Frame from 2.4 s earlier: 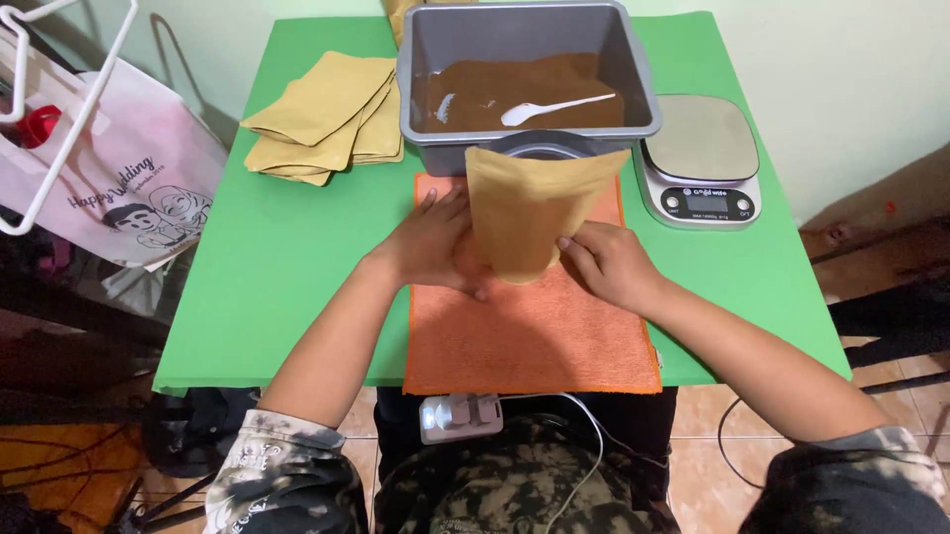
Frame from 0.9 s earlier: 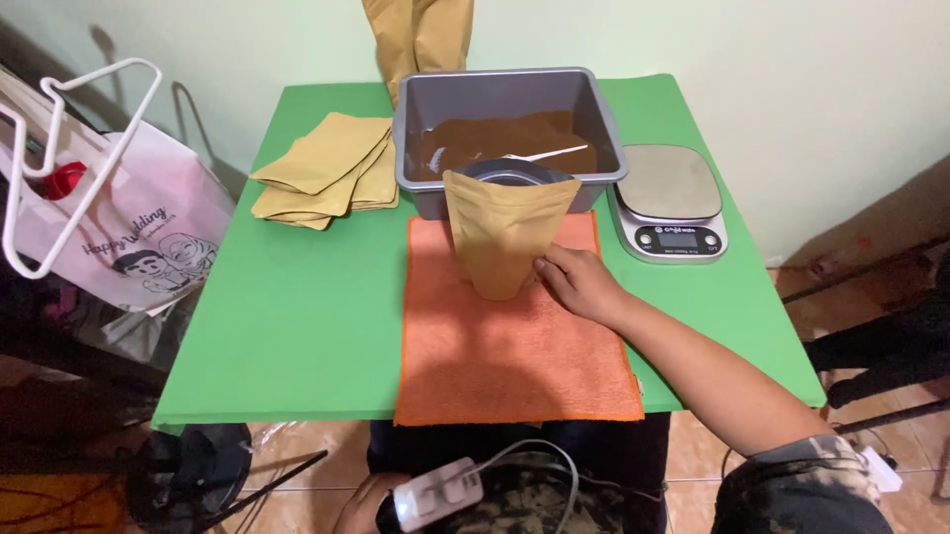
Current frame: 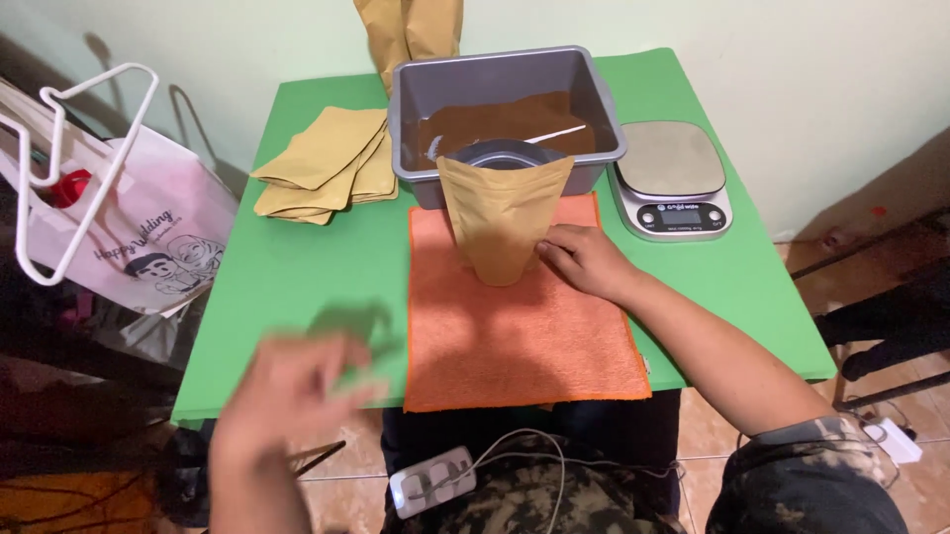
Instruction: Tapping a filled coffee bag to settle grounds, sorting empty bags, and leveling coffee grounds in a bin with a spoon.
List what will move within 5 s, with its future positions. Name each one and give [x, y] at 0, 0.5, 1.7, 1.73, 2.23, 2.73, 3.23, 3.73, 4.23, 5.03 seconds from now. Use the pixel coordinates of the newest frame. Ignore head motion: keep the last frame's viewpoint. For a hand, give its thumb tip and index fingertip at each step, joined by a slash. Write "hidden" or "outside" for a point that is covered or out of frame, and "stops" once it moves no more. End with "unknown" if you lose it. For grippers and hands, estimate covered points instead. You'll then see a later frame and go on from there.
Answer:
open kraft stand-up coffee pouch: [502, 212] [504, 213] [560, 167] [530, 189] [508, 205] [501, 208] [503, 200] stops
stack of flat empty kraft pouches: [327, 162] [327, 162] [327, 162] [327, 162] [327, 162] [327, 162] [327, 162] [337, 154] [344, 158] [286, 125]
left hand: [375, 388]/[322, 388] [501, 292]/[482, 227] [486, 287]/[468, 186] [487, 287]/[472, 191] [486, 302]/[484, 239] [476, 299]/[480, 239] [447, 257]/[464, 220] [352, 176]/[284, 118] [348, 144]/[298, 135] [268, 130]/[252, 101]
right hand: [543, 245]/[532, 248] [540, 248]/[539, 254] [554, 218]/[558, 228] [547, 227]/[553, 238] [645, 174]/[608, 169] [781, 185]/[794, 183] [827, 234]/[839, 244] [615, 313]/[596, 303] [614, 335]/[596, 303] [610, 313]/[593, 292]

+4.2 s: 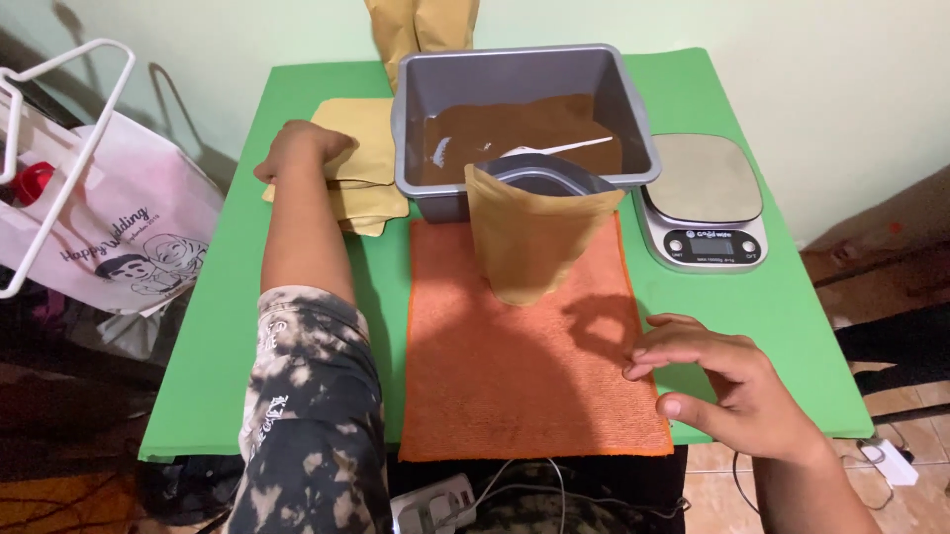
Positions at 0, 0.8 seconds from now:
stack of flat empty kraft pouches: [349, 160] [284, 126]
left hand: [354, 145]/[298, 131] [264, 132]/[246, 97]
right hand: [660, 403]/[639, 362] [660, 381]/[640, 353]

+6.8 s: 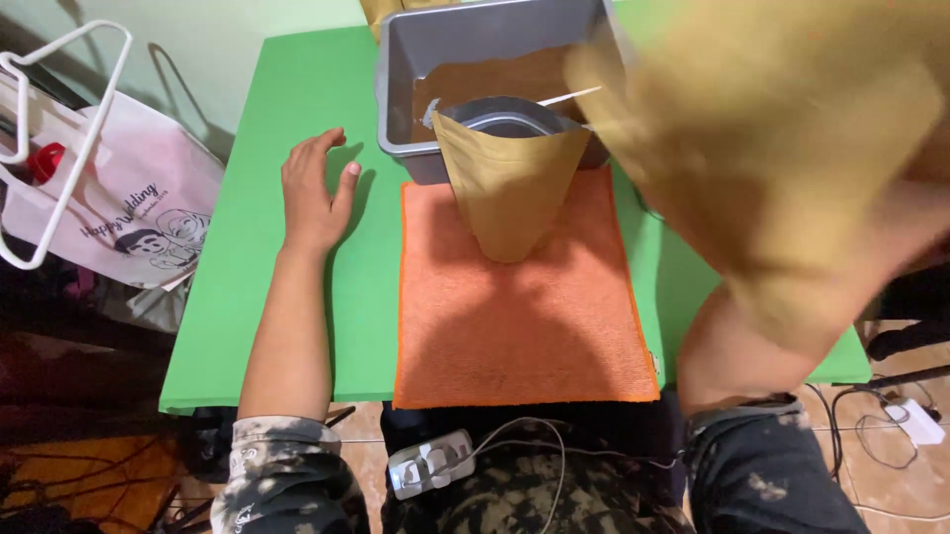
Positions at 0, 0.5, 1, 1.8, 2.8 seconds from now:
stack of flat empty kraft pouches: hidden hidden [857, 239] [466, 283] [143, 366]
left hand: [353, 165]/[341, 132] [351, 164]/[336, 132] [339, 163]/[329, 133] [330, 340]/[406, 220] [77, 246]/[82, 241]

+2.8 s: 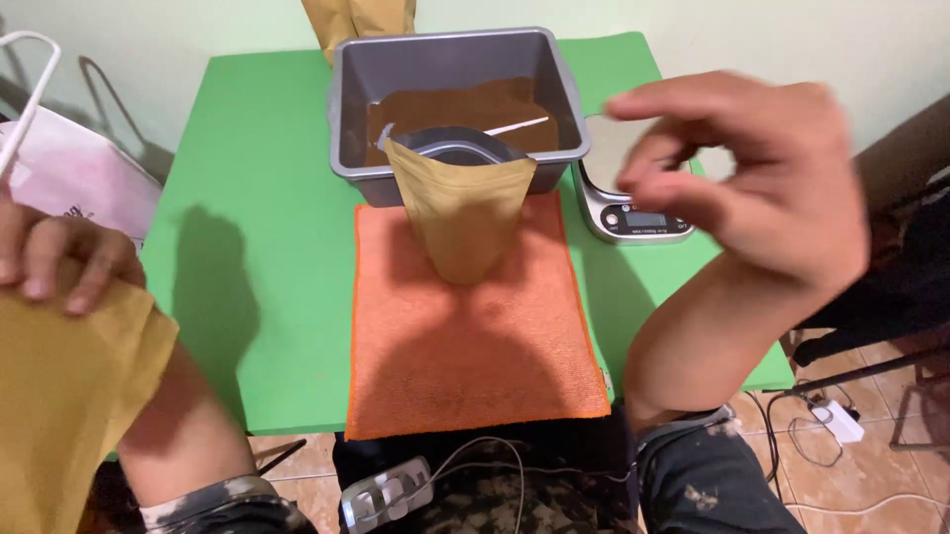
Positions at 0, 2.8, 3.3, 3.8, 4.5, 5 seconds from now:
stack of flat empty kraft pouches: [62, 400] [237, 193] [271, 198] [275, 199] [272, 170] [270, 176]
left hand: outside [209, 172]/[203, 162] [231, 155]/[193, 147] [323, 272]/[313, 196] [302, 256]/[304, 198] [299, 222]/[302, 184]

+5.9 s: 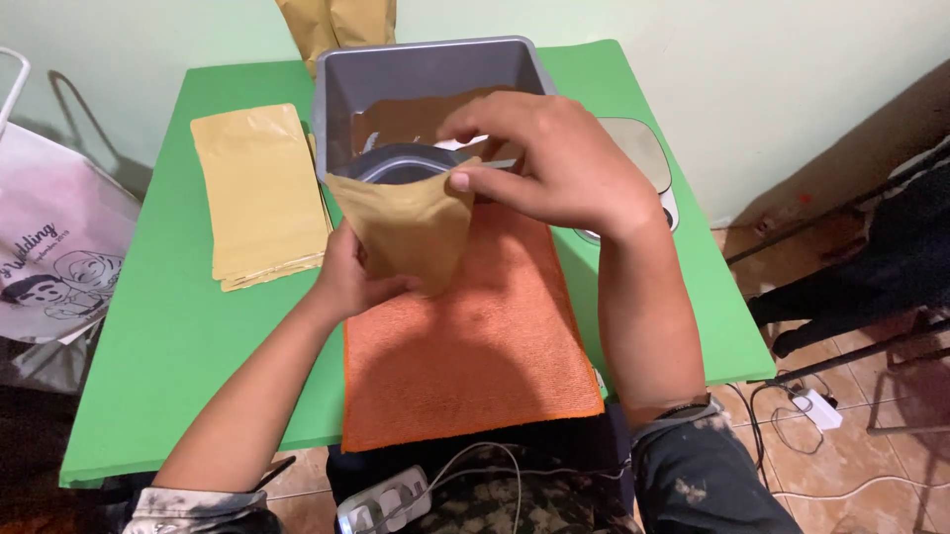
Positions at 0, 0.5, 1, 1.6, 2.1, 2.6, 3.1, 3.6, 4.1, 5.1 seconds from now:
open kraft stand-up coffee pouch: [410, 218] [403, 203] [452, 238] [475, 186] [478, 180] [481, 193] [447, 196] [451, 214] [458, 216] [422, 208]
left hand: [416, 286]/[383, 203] [431, 285]/[416, 229] [450, 307]/[439, 263] [456, 313]/[441, 252] [458, 311]/[445, 248] [445, 279]/[424, 242] [429, 282]/[426, 255] [438, 282]/[417, 253] [450, 284]/[419, 264] [443, 287]/[423, 235]
right hand: [453, 176]/[445, 142] [447, 292]/[448, 211] [451, 319]/[439, 256] [480, 269]/[489, 231] [480, 270]/[484, 213] [473, 278]/[483, 243] [471, 275]/[479, 240] [462, 279]/[470, 245] [463, 292]/[459, 253] [471, 263]/[468, 232]

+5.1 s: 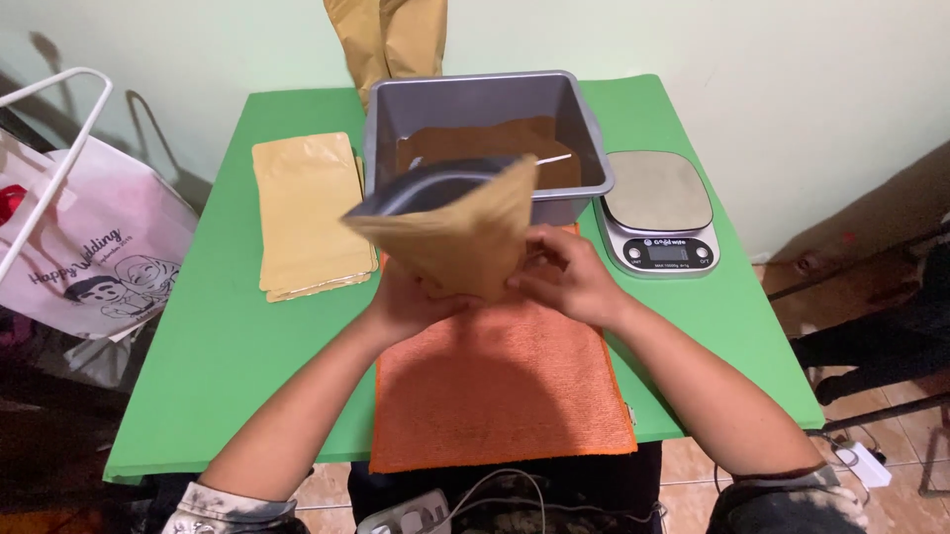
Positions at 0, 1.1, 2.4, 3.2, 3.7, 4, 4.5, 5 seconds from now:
open kraft stand-up coffee pouch: [457, 228] [489, 267] [521, 221] [492, 246] [490, 251] [513, 210] [545, 232] [567, 188]
left hand: [476, 308]/[459, 256] [474, 325]/[471, 287] [461, 340]/[458, 232] [458, 345]/[460, 258] [478, 330]/[470, 272] [488, 309]/[463, 281] [483, 313]/[472, 256] [471, 307]/[458, 236]
right hand: [507, 286]/[505, 255] [494, 318]/[493, 264] [503, 294]/[512, 262] [488, 314]/[503, 297] [489, 313]/[500, 294] [504, 301]/[520, 269] [502, 304]/[507, 266] [523, 278]/[530, 261]

